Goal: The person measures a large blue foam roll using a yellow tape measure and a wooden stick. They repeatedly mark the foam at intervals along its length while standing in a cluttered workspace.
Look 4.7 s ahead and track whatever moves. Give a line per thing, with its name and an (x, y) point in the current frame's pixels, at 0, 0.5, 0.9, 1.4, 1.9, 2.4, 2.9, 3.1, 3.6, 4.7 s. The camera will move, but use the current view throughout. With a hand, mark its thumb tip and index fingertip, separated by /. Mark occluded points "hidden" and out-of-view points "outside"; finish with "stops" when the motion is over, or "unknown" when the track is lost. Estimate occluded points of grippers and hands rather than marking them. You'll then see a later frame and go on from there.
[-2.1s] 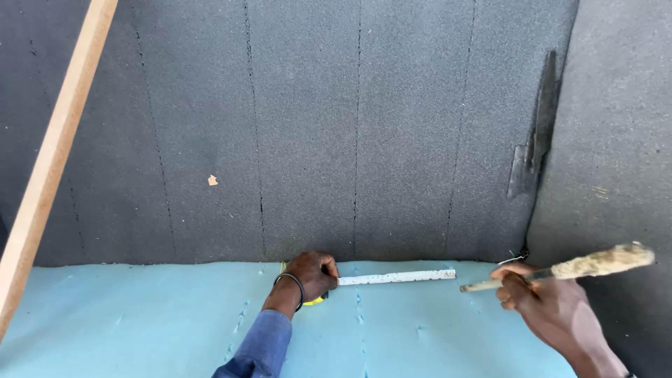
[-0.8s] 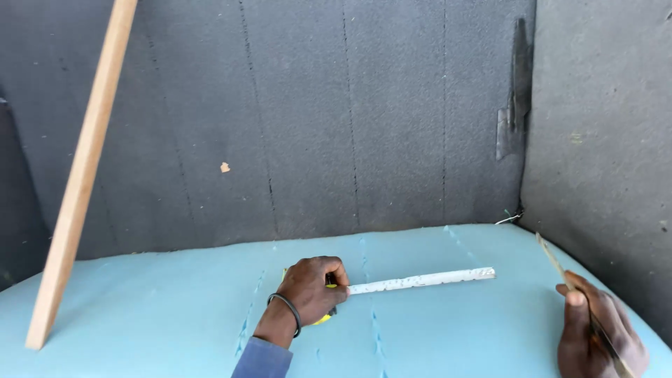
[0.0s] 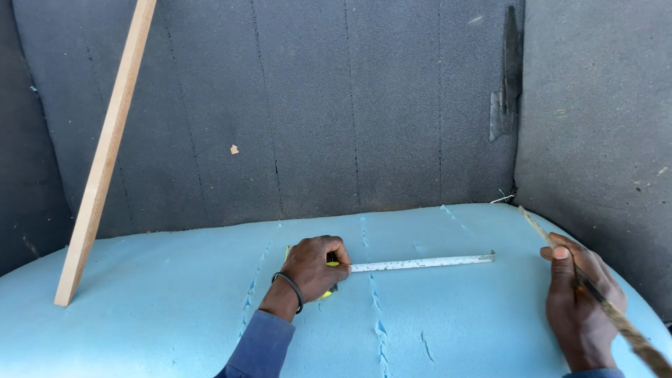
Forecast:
yellow tape measure: (394, 265) (394, 266) (395, 268) (397, 265) (406, 290) (421, 323) (416, 323) (419, 319) (411, 319) (422, 330)
hacksaw blade knife with wrapped handle: (593, 291) (629, 296) (636, 308) (642, 312) (606, 371) outside outside (631, 377) outside outside
left hand: (347, 269)/(347, 269) (346, 268)/(346, 270) (345, 269)/(346, 272) (346, 268)/(346, 271) (346, 299)/(353, 298) (354, 326)/(361, 327) (350, 323)/(356, 322) (352, 319)/(359, 318) (349, 322)/(356, 323) (363, 340)/(367, 332)
right hand: (561, 246)/(553, 237) (557, 265)/(537, 260) (587, 286)/(566, 276) (596, 289)/(571, 281) (631, 364)/(624, 371) (603, 365)/(590, 344) (606, 371)/(591, 344) (600, 350)/(597, 337) outside/(565, 359) outside

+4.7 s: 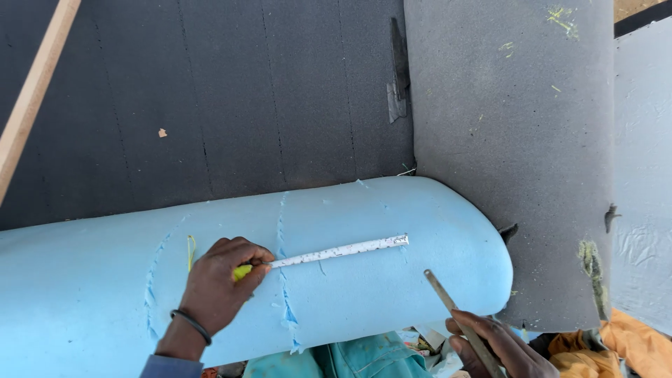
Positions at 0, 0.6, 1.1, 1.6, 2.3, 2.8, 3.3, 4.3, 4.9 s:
yellow tape measure: (317, 255) (321, 275) (318, 309) (316, 313) (321, 311) (320, 313) (326, 335) (324, 344) (326, 337)
hacksaw blade knife with wrapped handle: (467, 331) (433, 330) (434, 316) (431, 331) (420, 331) (422, 335) (436, 371) (424, 352) (410, 345)
left hand: (265, 266)/(270, 261) (268, 287)/(270, 287) (264, 313)/(266, 314) (262, 322)/(264, 321) (267, 323)/(270, 320) (267, 323)/(270, 320) (273, 346)/(274, 341) (273, 351)/(273, 351) (272, 350)/(275, 344)
right hand: (452, 346)/(451, 305) (431, 348)/(445, 318) (431, 331)/(431, 320) (429, 347)/(429, 335) (423, 352)/(420, 333) (428, 359)/(422, 350) outside (420, 369)/(419, 358) (410, 371)/(406, 355)

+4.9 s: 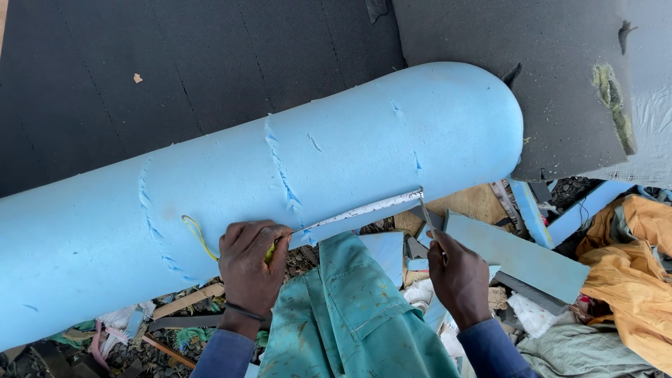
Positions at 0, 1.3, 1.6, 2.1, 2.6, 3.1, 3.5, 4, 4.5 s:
yellow tape measure: (340, 217) (308, 122) stops
hacksaw blade knife with wrapped handle: (430, 224) (426, 195) (424, 198) (425, 206) (425, 219) (422, 224) (451, 220) (427, 136) (443, 184)
left hand: (287, 236)/(289, 231) (262, 163)/(260, 158) (261, 163)/(260, 160) (261, 163)/(258, 160) (263, 161)/(260, 159) (264, 160)/(260, 158) (268, 160)/(266, 157) stops
right hand: (434, 247)/(428, 236) (441, 237)/(434, 198) (437, 240)/(432, 203) (437, 247)/(434, 210) (426, 246)/(426, 230) (425, 243)/(423, 234) (449, 245)/(462, 198) (440, 158)/(428, 126) (460, 206)/(441, 173)

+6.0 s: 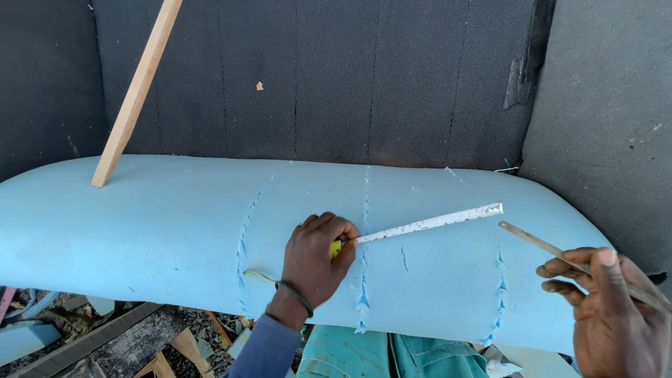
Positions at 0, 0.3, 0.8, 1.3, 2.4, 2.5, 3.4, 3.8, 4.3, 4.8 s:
yellow tape measure: (407, 228) (405, 220) (404, 217) (405, 219) (395, 214) (396, 212) (382, 195) (374, 181) (382, 184) (382, 183)
hacksaw blade knife with wrapped handle: (584, 268) (579, 252) (582, 259) (590, 265) (625, 307) (612, 294) (592, 302) (554, 190) (557, 177) (562, 183)
left hand: (349, 243)/(352, 243) (351, 220)/(354, 219) (352, 215)/(355, 215) (352, 215)/(354, 217) (347, 214)/(351, 218) (347, 213)/(351, 217) (336, 201)/(340, 205) (330, 195)/(334, 196) (345, 183)/(346, 184) (343, 182)/(345, 181)
right hand: (598, 254)/(565, 250) (569, 234)/(566, 218) (570, 231)/(556, 224) (571, 231)/(552, 226) (552, 249)/(531, 245) (538, 234)/(521, 230) (555, 264)/(533, 258) (503, 179)/(488, 178) (500, 174)/(486, 173) (500, 170)/(486, 170)

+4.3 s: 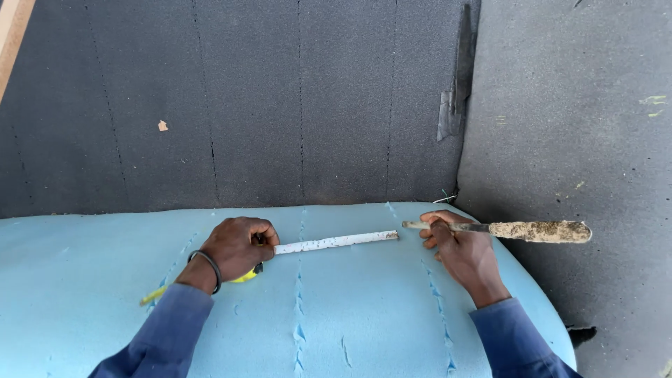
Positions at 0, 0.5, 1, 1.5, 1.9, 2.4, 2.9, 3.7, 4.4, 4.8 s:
yellow tape measure: (317, 245) (318, 241) (323, 244) (328, 246) (330, 246) (330, 247) (329, 234) (326, 222) (325, 226) (329, 228)
hacksaw blade knife with wrapped handle: (494, 229) (499, 240) (486, 237) (482, 241) (498, 256) (513, 259) (497, 233) (447, 189) (524, 275) (494, 336)
left hand: (274, 249)/(275, 250) (272, 245)/(275, 242) (275, 250)/(280, 247) (281, 252)/(287, 250) (286, 249)/(288, 249) (286, 250)/(288, 250) (281, 244)/(287, 245) (281, 238)/(287, 237) (284, 239)/(287, 241) (284, 242)/(286, 244)
right hand: (439, 226)/(425, 221) (439, 224)/(425, 221) (438, 219)/(424, 213) (440, 224)/(425, 217) (452, 236)/(435, 229) (444, 242)/(430, 241) (437, 225)/(425, 223) (407, 201)/(409, 216) (451, 251)/(437, 251) (469, 310)/(451, 293)

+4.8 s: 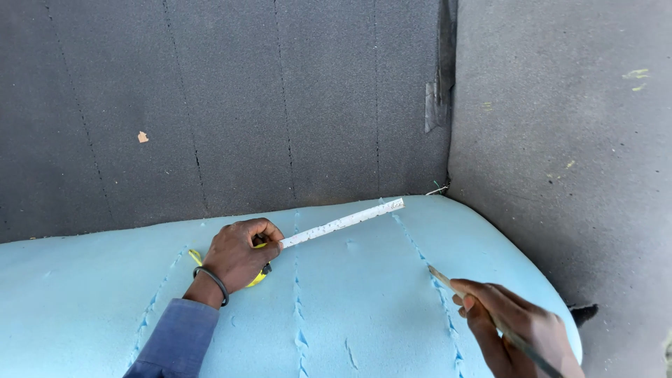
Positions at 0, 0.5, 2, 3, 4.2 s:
yellow tape measure: (323, 229) (356, 309) outside outside outside
hacksaw blade knife with wrapped handle: (499, 324) outside outside outside outside
left hand: (278, 247)/(281, 250) (289, 340)/(293, 340) outside outside outside
right hand: (472, 300)/(452, 285) outside/(487, 362) outside outside outside

